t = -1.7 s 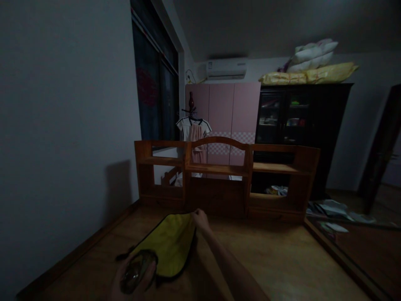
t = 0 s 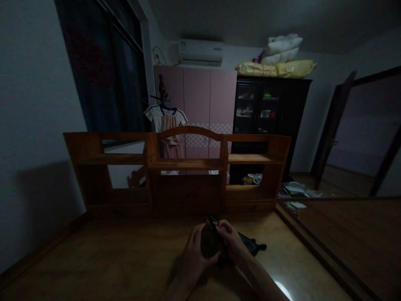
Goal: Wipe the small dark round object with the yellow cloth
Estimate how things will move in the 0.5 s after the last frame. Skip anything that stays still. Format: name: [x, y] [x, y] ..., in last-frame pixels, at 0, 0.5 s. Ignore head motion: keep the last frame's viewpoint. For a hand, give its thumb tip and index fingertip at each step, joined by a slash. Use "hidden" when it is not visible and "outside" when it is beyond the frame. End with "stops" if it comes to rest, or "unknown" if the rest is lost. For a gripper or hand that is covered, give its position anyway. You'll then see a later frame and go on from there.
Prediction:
right hand: [220, 228]/[220, 228] [219, 229]/[210, 221]

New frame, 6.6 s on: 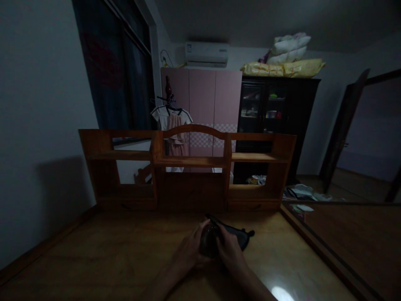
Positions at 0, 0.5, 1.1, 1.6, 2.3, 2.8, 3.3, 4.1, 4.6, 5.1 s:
yellow cloth with dark backing: [234, 237] [237, 236] [230, 243] [234, 239] [234, 239] [235, 239] [233, 237] [233, 237] [222, 249] [228, 238]
right hand: [217, 236]/[213, 224] [219, 232]/[217, 232] [219, 235]/[213, 224] [218, 237]/[212, 226] [218, 238]/[212, 227] [219, 237]/[213, 230] [220, 237]/[216, 224] [221, 236]/[214, 226] [216, 241]/[212, 228] [218, 236]/[213, 231]

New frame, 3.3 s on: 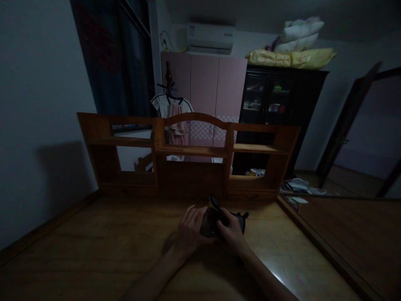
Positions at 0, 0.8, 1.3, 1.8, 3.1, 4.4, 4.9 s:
yellow cloth with dark backing: [232, 222] [232, 221] [221, 232] [227, 222] [230, 220] stops

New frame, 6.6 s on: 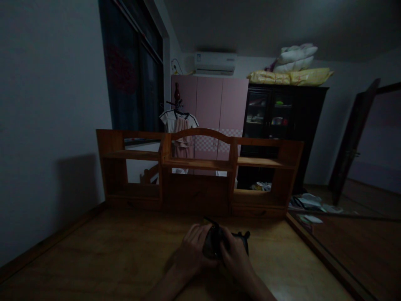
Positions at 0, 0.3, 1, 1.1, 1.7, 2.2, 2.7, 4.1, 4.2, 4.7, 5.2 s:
yellow cloth with dark backing: [237, 241] [237, 241] [237, 241] [237, 241] [239, 248] [237, 249] [240, 249] [228, 274] [231, 275] [235, 273] [229, 277]

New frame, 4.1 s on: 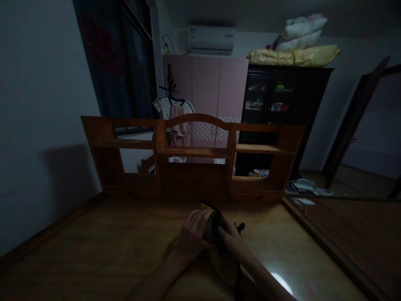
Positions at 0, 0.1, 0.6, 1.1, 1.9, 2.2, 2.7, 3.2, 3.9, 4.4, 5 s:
small dark round object: [212, 227] [214, 228] [213, 227] [214, 229] [214, 229] [212, 225] [212, 226] [213, 229] [210, 223] [213, 227] [204, 218]
left hand: [216, 239]/[213, 213] [217, 240]/[214, 214] [219, 242]/[213, 212] [217, 242]/[215, 214] [221, 245]/[216, 215] [217, 240]/[212, 212] [212, 238]/[214, 214] [218, 243]/[216, 215] [211, 235]/[208, 209] [216, 241]/[214, 213] [211, 226]/[203, 207]
right hand: [219, 226]/[214, 216] [220, 225]/[216, 217] [221, 223]/[217, 220] [218, 230]/[215, 218] [222, 225]/[218, 222] [219, 226]/[216, 215] [218, 230]/[214, 218] [220, 228]/[215, 222] [217, 225]/[210, 220] [220, 225]/[216, 223] [218, 217]/[214, 222]

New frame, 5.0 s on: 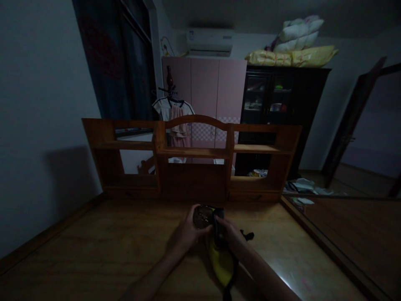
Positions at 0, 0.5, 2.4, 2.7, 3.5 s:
small dark round object: [204, 217] [206, 221] [206, 220] [211, 225] [210, 225]
yellow cloth with dark backing: [222, 254] [220, 256] [222, 260] [222, 264] [225, 263]
left hand: [211, 226]/[202, 207] [212, 232]/[205, 208] [213, 233]/[203, 207] [216, 238]/[211, 211] [217, 237]/[210, 210]

